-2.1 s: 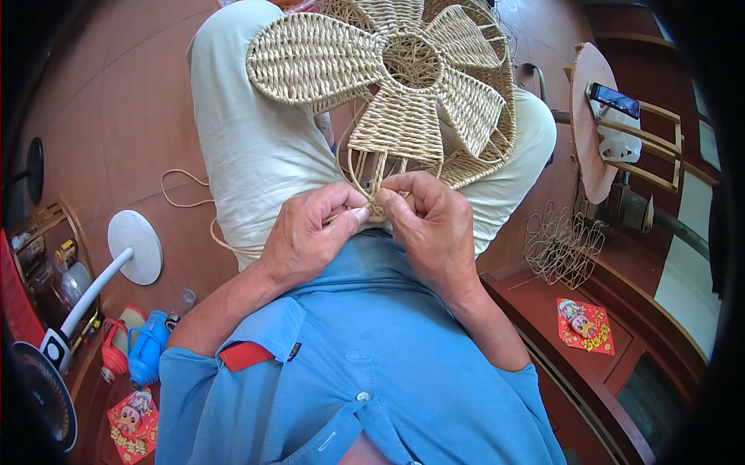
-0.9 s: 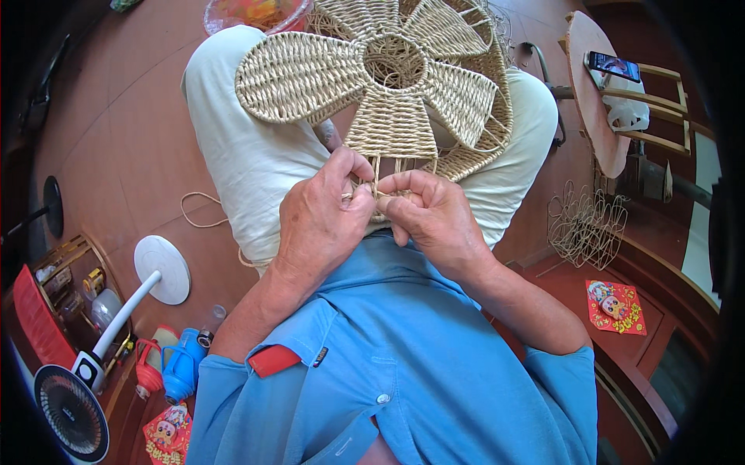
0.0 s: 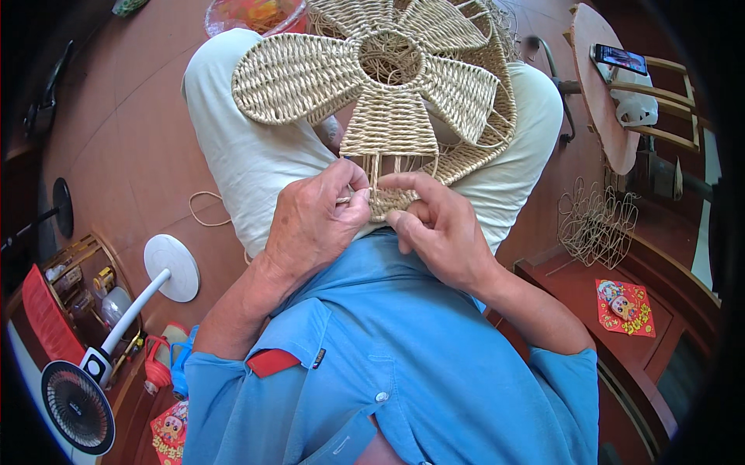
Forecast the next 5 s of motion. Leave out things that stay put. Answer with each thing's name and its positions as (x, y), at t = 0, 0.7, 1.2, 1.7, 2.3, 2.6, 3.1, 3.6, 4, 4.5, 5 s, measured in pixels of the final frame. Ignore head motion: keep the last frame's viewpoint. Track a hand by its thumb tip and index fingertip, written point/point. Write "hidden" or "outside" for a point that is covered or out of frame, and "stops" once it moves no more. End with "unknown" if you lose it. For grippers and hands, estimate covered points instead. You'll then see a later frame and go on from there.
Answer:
woven basket with flower-shaped top: (390, 81) (390, 84) (390, 82) (380, 72) (380, 70) (380, 69) (380, 71) (390, 82) stops
long straw weaving cord: (221, 224) (222, 219) (220, 220) (220, 216) (283, 184) (278, 182) (264, 148) (253, 126) (255, 128) (220, 220) (256, 95)
left hand: (358, 198)/(356, 189) (354, 206)/(348, 198) (350, 219)/(350, 208) (347, 190)/(348, 182) (329, 186)/(322, 163) (344, 165)/(338, 141) (316, 202)/(324, 191) (319, 217)/(330, 200) (341, 213)/(352, 192) (83, 239)/(89, 237) (118, 211)/(112, 198)
right hand: (392, 216)/(383, 192) (390, 218)/(390, 203) (383, 211)/(379, 198) (361, 203)/(371, 199) (360, 213)/(361, 198) (359, 211)/(363, 198) (357, 208)/(362, 200) (371, 217)/(388, 188) (363, 210)/(375, 201) (377, 190)/(385, 191) (396, 164)/(407, 175)

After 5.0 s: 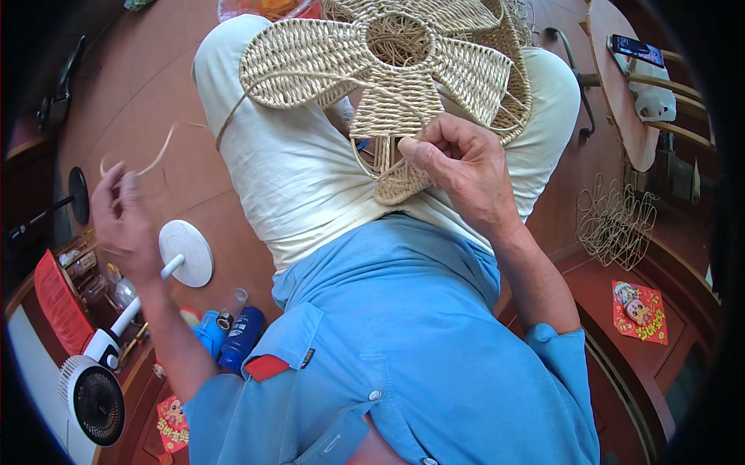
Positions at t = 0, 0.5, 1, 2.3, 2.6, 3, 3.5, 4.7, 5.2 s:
long straw weaving cord: (262, 78) (215, 89) (221, 102) (249, 218) (257, 221) (514, 155) (531, 214) (521, 196) (525, 196)
left hand: (129, 195)/(123, 183) (373, 178)/(370, 167) (382, 178)/(394, 162) (391, 193)/(397, 174) (412, 197)/(430, 171) (410, 190)/(431, 171) (411, 190)/(430, 170) (404, 187)/(415, 161) (403, 187)/(429, 155)
right hand: (405, 146)/(417, 158) (405, 144)/(420, 157) (405, 145)/(424, 151) (467, 165)/(469, 147) (481, 163)/(484, 153) (607, 176)/(610, 175) (651, 257)/(646, 260) (455, 188)/(453, 190) (449, 181)/(449, 179)

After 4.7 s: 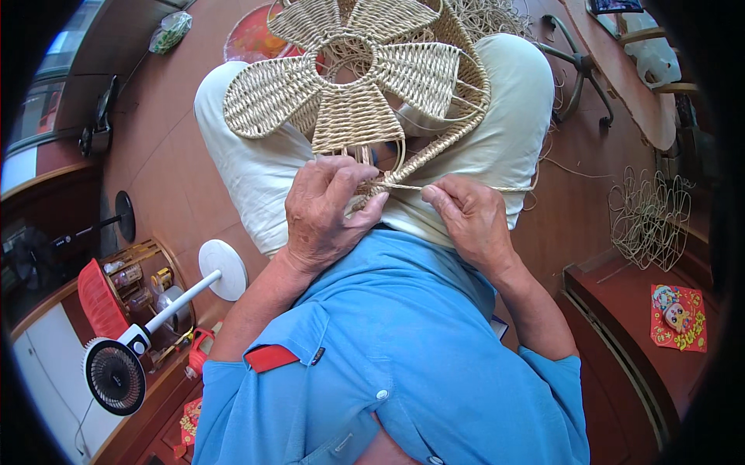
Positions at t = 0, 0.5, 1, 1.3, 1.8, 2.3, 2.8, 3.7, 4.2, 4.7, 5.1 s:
woven basket with flower-shaped top: (347, 79) (348, 80) (348, 80) (349, 80) (352, 78) (350, 76) (348, 75) (348, 75) (349, 75) (352, 64) (353, 64)
long straw weaving cord: (506, 189) (512, 190) (513, 193) (509, 201) stops
left hand: (376, 193)/(372, 166) (376, 194)/(382, 158) (378, 192)/(391, 140) (370, 186)/(389, 140) (371, 186)/(390, 144) (372, 194)/(383, 165) (377, 190)/(382, 158) (379, 191)/(380, 175) (380, 188)/(383, 167) (384, 187)/(389, 151) (377, 187)/(390, 141)
right hand: (430, 190)/(434, 193) (424, 183)/(428, 182) (421, 181)/(427, 178) (418, 182)/(422, 180) (409, 189)/(403, 179) (409, 182)/(407, 178) (410, 181)/(408, 179) (407, 185)/(409, 183) (405, 190)/(402, 184) (405, 197)/(398, 179) (405, 203)/(394, 183)

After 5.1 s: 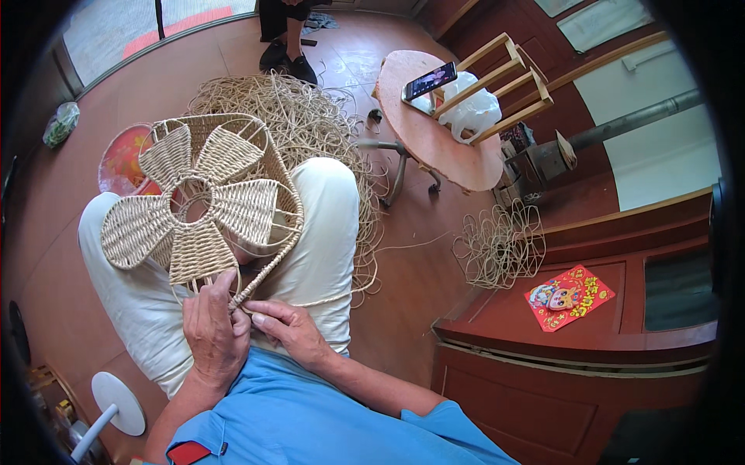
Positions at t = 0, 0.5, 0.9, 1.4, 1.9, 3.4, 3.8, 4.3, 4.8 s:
long straw weaving cord: (338, 296) (354, 290) (340, 301) (334, 300) (346, 299) (346, 295) (348, 293) (361, 270) (354, 270)
left hand: (228, 310)/(229, 271) (228, 313)/(231, 276) (225, 312)/(221, 278) (215, 290)/(227, 257) (224, 298)/(240, 261) (235, 318)/(250, 289) (233, 304)/(258, 272) (242, 316)/(255, 284) (241, 314)/(266, 281)
right hand: (255, 318)/(243, 303) (256, 326)/(243, 307) (264, 323)/(247, 305) (266, 321)/(247, 306) (251, 350)/(240, 314) (246, 313)/(245, 308) (241, 316)/(240, 318) (253, 315)/(250, 314) (253, 314)/(254, 306)

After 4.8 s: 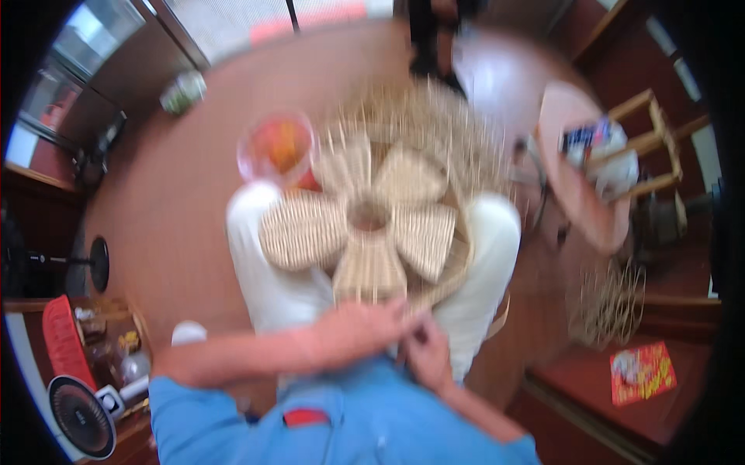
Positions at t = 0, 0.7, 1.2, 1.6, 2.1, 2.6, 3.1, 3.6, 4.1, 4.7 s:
woven basket with flower-shaped top: (369, 219) (367, 240) (366, 236) (368, 235) (373, 226) (369, 236) stops
long straw weaving cord: (501, 316) (479, 335) (366, 315) (354, 294) (363, 301) (370, 267) (377, 266) (355, 312) (305, 315) (267, 315)
left hand: (391, 333)/(426, 311) (377, 330)/(391, 316) (341, 330)/(347, 324) (330, 317)/(334, 312) (378, 265)/(377, 256) (352, 301)/(356, 286) (346, 303)/(349, 280) (341, 332)/(345, 308) (255, 304)/(264, 294) (173, 292)/(183, 289)
right hand: (395, 331)/(397, 323) (411, 336)/(417, 322) (383, 328)/(390, 316) (381, 331)/(369, 317) (369, 334)/(366, 317) (365, 333)/(367, 322) (366, 331)/(367, 321) (363, 333)/(369, 322) (353, 331)/(353, 321) (349, 322)/(358, 314)

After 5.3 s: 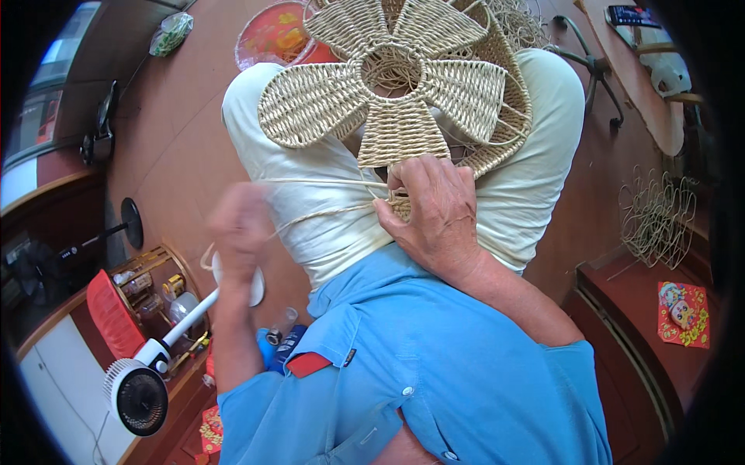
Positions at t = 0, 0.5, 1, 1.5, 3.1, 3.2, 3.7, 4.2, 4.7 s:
long straw weaving cord: (309, 215) (314, 212) (292, 216) (306, 196) (275, 233) (275, 229) (297, 216) (293, 219) (456, 184)
left hand: (256, 199)/(256, 201) (270, 202)/(270, 186) (223, 204)/(227, 195) (366, 186)/(384, 191) (160, 254)/(158, 255) (190, 246)/(193, 246) (363, 210)/(385, 194) (368, 214)/(380, 202) (397, 199)/(397, 191)
right hand: (387, 204)/(397, 186) (387, 204)/(398, 185) (388, 204)/(398, 189) (389, 204)/(400, 191) (379, 201)/(395, 202) (380, 202)/(395, 203) (378, 202)/(397, 200) (390, 205)/(402, 200) (516, 151)/(504, 166)

